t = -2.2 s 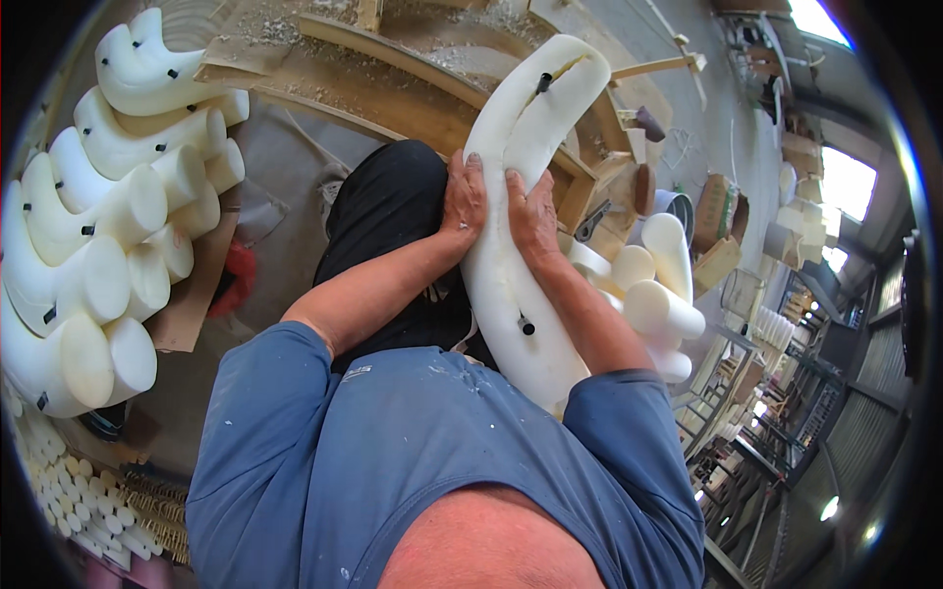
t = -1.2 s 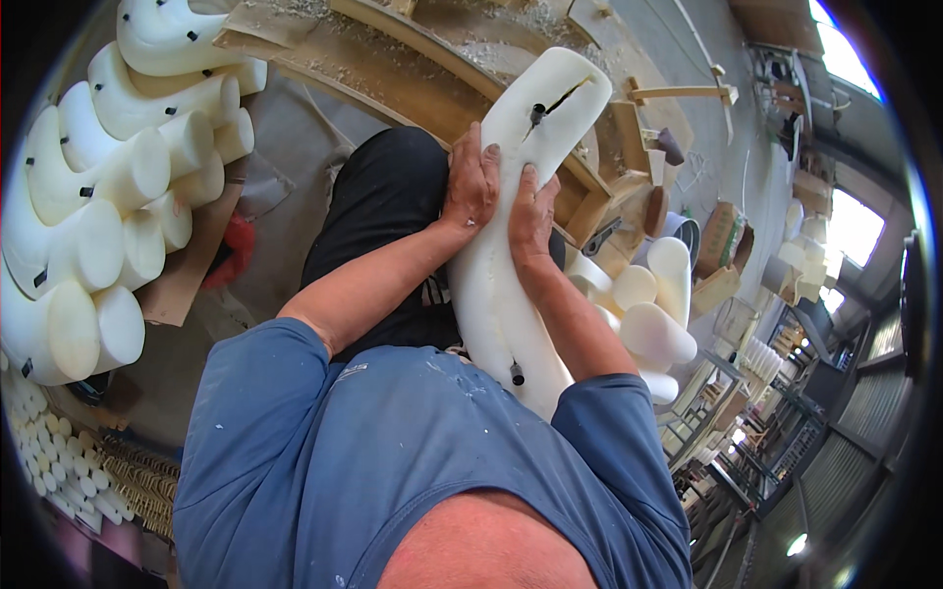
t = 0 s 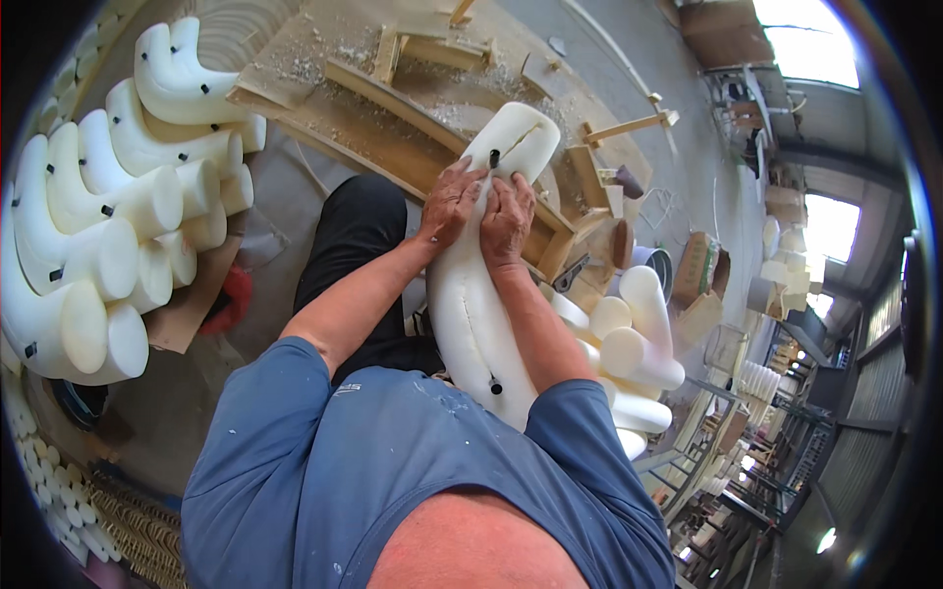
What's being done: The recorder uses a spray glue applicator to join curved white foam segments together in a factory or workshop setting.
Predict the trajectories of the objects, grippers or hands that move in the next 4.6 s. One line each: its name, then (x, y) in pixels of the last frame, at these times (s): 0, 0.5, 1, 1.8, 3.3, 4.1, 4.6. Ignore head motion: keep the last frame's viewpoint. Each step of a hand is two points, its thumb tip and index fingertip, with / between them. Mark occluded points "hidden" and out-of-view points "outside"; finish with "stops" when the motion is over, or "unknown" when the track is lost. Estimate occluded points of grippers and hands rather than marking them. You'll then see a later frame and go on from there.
curved white foam segment with two black pegs: (469, 280) (463, 269) (465, 271) (465, 269) (465, 258) stops
left hand: (474, 182)/(478, 167) (484, 148)/(498, 132) (504, 142)/(519, 126) (505, 153)/(521, 134) (522, 135)/(534, 120) (524, 126)/(531, 121) (525, 124)/(531, 113)
right hand: (491, 194)/(496, 181) (508, 182)/(524, 168) (521, 174)/(539, 165) (519, 174)/(537, 167) (541, 125)/(534, 133) (557, 135)/(551, 132) (551, 136)/(549, 133)

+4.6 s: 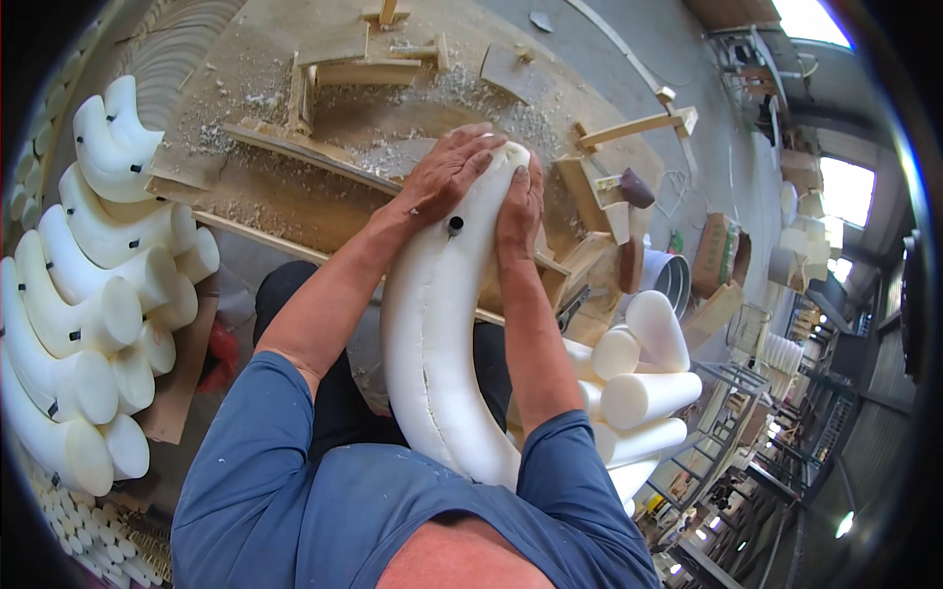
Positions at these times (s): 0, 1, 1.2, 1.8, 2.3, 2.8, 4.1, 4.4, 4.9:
curved white foam segment with two black pegs: (429, 336) (430, 340) (432, 345) (433, 351) (437, 335) (451, 339) (442, 359) (457, 304) (448, 321)
left hand: (486, 156)/(496, 134) (492, 157)/(500, 139) (465, 147)/(477, 130) (452, 179)/(453, 155) (420, 208)/(424, 186) (443, 210)/(440, 182) (431, 251)/(423, 219) (432, 230)/(431, 196) (434, 246)/(419, 217)
right hand: (526, 161)/(526, 151) (522, 162)/(539, 154) (522, 163)/(543, 152) (500, 202)/(534, 194) (502, 203)/(528, 194) (486, 243)/(525, 229) (475, 269)/(505, 253) (504, 217)/(527, 205) (469, 268)/(508, 246)

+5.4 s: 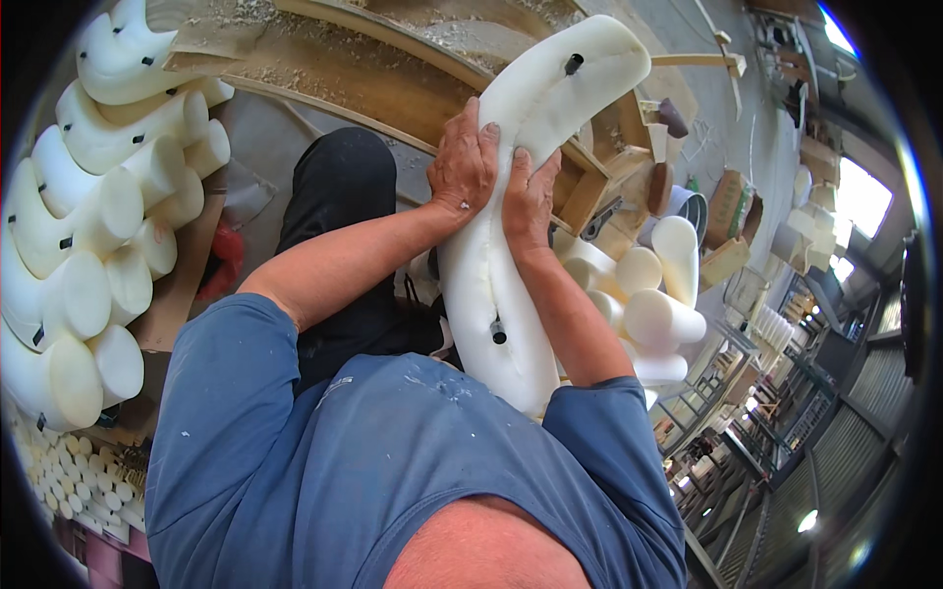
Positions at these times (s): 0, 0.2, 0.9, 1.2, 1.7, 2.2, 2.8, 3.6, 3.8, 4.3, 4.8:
curved white foam segment with two black pegs: (491, 203) (498, 197) (494, 138) (490, 143) (497, 116) (507, 89) (509, 111) (504, 104) (516, 100) (531, 119) (532, 117)
left hand: (491, 126)/(471, 102) (498, 118)/(481, 94) (471, 122)/(454, 97) (471, 126)/(451, 103) (462, 120)/(450, 92) (468, 107)/(464, 82) (464, 147)/(448, 109) (459, 138)/(445, 102) (452, 169)/(444, 126) (452, 230)/(440, 175) (446, 213)/(437, 164)
right hand: (518, 150)/(554, 140) (531, 147)/(557, 139) (509, 157)/(538, 145) (503, 158)/(536, 144) (497, 146)/(527, 128) (522, 114)/(552, 108) (511, 162)/(534, 145) (498, 151)/(529, 138) (506, 148)/(529, 137) (483, 238)/(489, 223) (482, 237)/(485, 227)

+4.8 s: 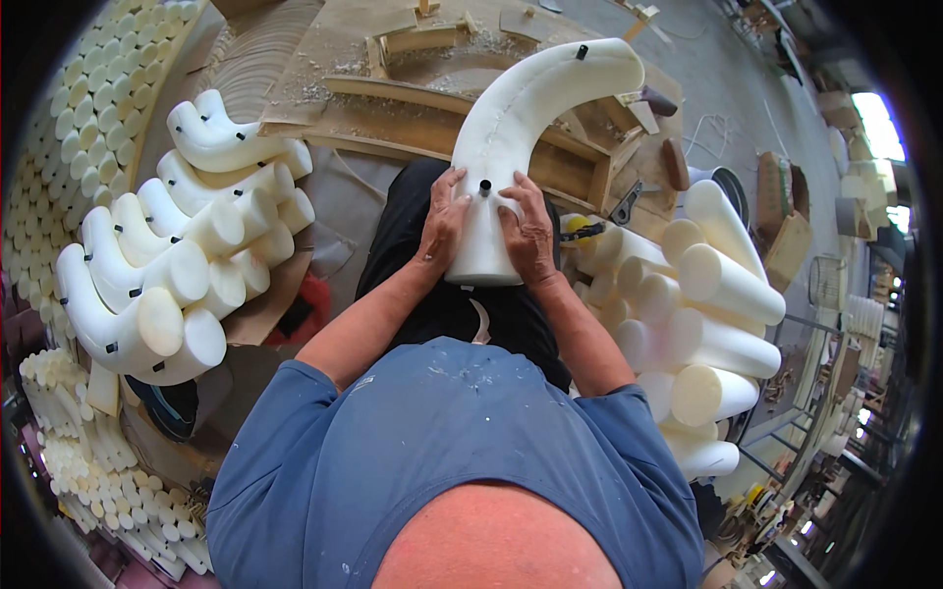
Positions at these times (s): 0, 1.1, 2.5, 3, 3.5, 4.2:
curved white foam segment with two black pegs: (505, 109) (510, 109) (518, 116) (515, 116) (519, 111) (503, 148)
left hand: (472, 199)/(459, 168) (477, 213)/(461, 170) (477, 205)/(469, 172) (480, 207)/(472, 172) (491, 132)/(485, 124) (477, 137)/(468, 135)
right hand: (502, 208)/(499, 197) (515, 228)/(508, 216) (521, 197)/(532, 175) (515, 199)/(529, 174) (530, 140)/(536, 144) (517, 145)/(536, 154)

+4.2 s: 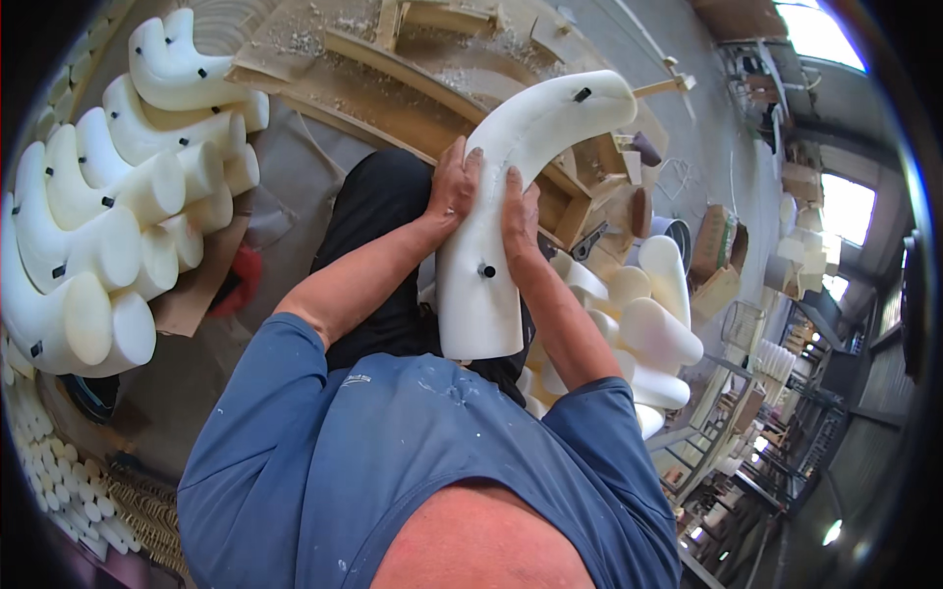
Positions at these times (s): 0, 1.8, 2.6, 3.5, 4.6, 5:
curved white foam segment with two black pegs: (495, 165) (479, 206) (490, 203) (465, 255) (469, 252) (467, 236)
left hand: (476, 149)/(460, 138) (458, 149)/(445, 138) (465, 132)/(454, 133) (456, 143)/(441, 131) (481, 135)/(470, 107) (471, 123)/(464, 101)
right hand: (513, 170)/(522, 177) (503, 157)/(520, 156) (514, 148)/(513, 159) (491, 170)/(512, 168) (494, 138)/(531, 139) (497, 135)/(530, 135)

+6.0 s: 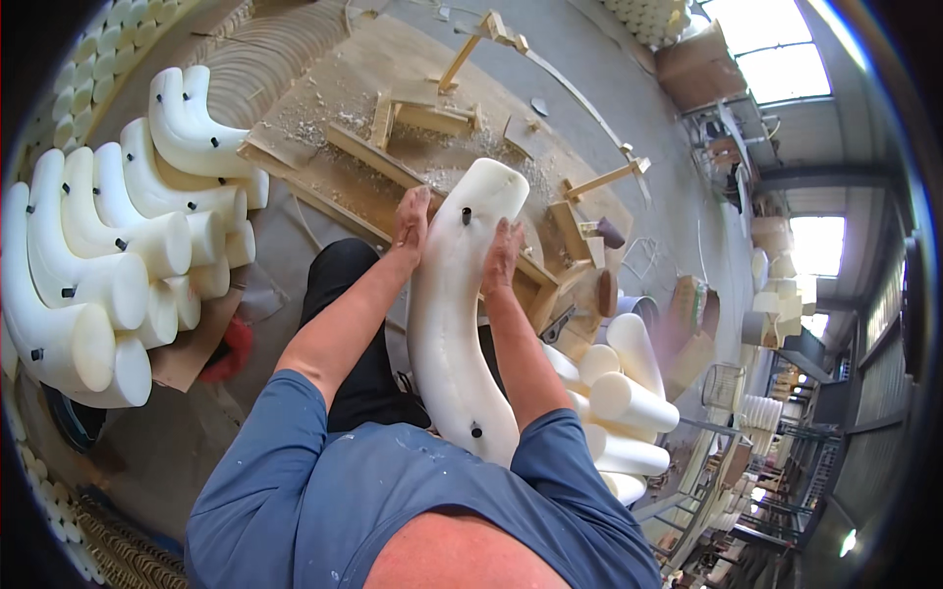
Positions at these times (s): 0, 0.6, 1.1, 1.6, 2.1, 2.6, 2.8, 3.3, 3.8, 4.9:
curved white foam segment with two black pegs: (445, 317) (443, 328) (442, 327) (440, 332) (449, 283) (449, 300) (449, 303) (450, 296) (448, 300) (459, 253)
left hand: (429, 187)/(435, 183) (482, 198)/(483, 168) (434, 215)/(428, 206) (442, 216)/(433, 205) (428, 226)/(431, 215) (443, 240)/(430, 221) (444, 245)/(430, 223) (440, 230)/(433, 217) (452, 202)/(444, 195) (433, 232)/(429, 225)
right hand: (502, 215)/(521, 217) (496, 202)/(521, 208) (475, 229)/(508, 229) (470, 228)/(506, 228) (496, 212)/(495, 218) (471, 250)/(494, 250) (469, 254)/(493, 252) (476, 248)/(490, 248) (498, 220)/(515, 219) (492, 246)/(478, 253)

